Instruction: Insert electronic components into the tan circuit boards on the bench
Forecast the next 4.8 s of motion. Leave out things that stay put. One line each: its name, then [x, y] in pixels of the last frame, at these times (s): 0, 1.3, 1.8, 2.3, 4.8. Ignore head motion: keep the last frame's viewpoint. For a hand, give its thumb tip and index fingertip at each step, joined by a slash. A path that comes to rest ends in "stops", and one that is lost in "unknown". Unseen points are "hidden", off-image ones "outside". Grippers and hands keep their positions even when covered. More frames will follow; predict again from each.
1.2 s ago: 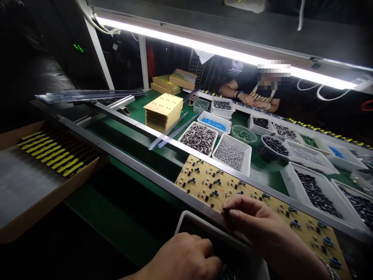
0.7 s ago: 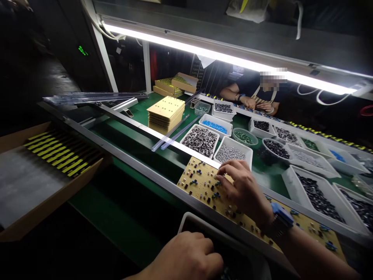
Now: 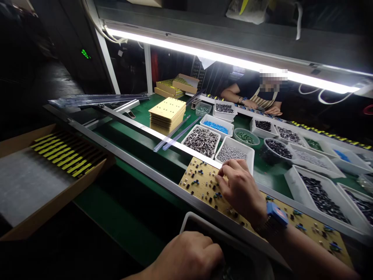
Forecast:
left hand: [221, 271]/[212, 267] [192, 164]/[194, 167] [195, 165]/[196, 168] unknown

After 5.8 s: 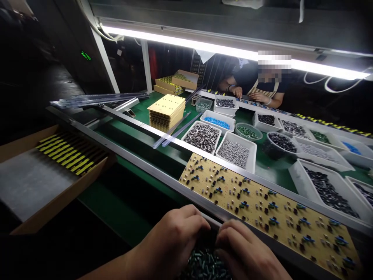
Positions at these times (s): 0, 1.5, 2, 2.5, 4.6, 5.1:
left hand: [199, 230]/[213, 236] [182, 183]/[185, 187] [182, 180]/[184, 187] [188, 188]/[190, 185] [237, 180]/[239, 184] [241, 182]/[239, 187]
right hand: [221, 241]/[220, 250] [222, 266]/[219, 257] unknown

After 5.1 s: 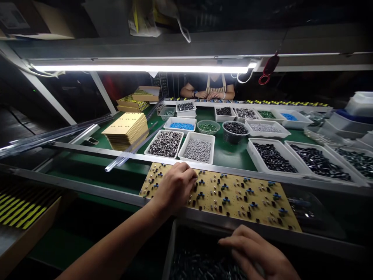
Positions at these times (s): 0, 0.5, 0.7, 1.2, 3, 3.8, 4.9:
small dark capacitor: hidden [237, 236] [231, 211] [220, 192] hidden hidden hidden
small dark capacitor: hidden hidden hidden hidden hidden [229, 236] [218, 210]
left hand: [194, 176]/[195, 181] [196, 264]/[202, 265] [213, 270]/[206, 271] [202, 261]/[208, 261] [191, 188]/[193, 192] [193, 188]/[194, 193] [199, 246]/[203, 245]

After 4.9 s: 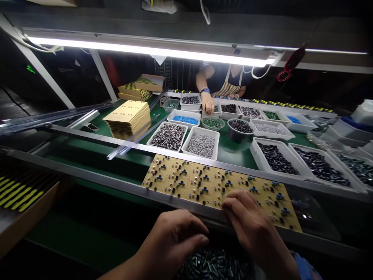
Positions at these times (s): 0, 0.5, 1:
small dark capacitor: hidden [201, 209] [195, 196]
left hand: [204, 239]/[208, 239] [198, 210]/[200, 211] [192, 195]/[195, 201]

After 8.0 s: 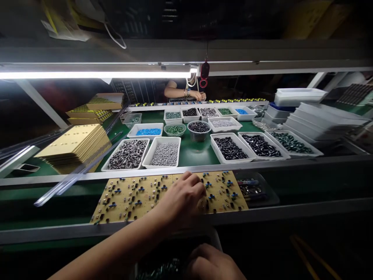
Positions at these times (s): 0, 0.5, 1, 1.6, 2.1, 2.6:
small dark capacitor: hidden hidden [233, 216] [235, 206] hidden hidden
left hand: [203, 192]/[203, 197] [202, 196]/[206, 201] [185, 275]/outside [191, 268]/[196, 273] [208, 221]/[202, 219] [207, 209]/[210, 217]

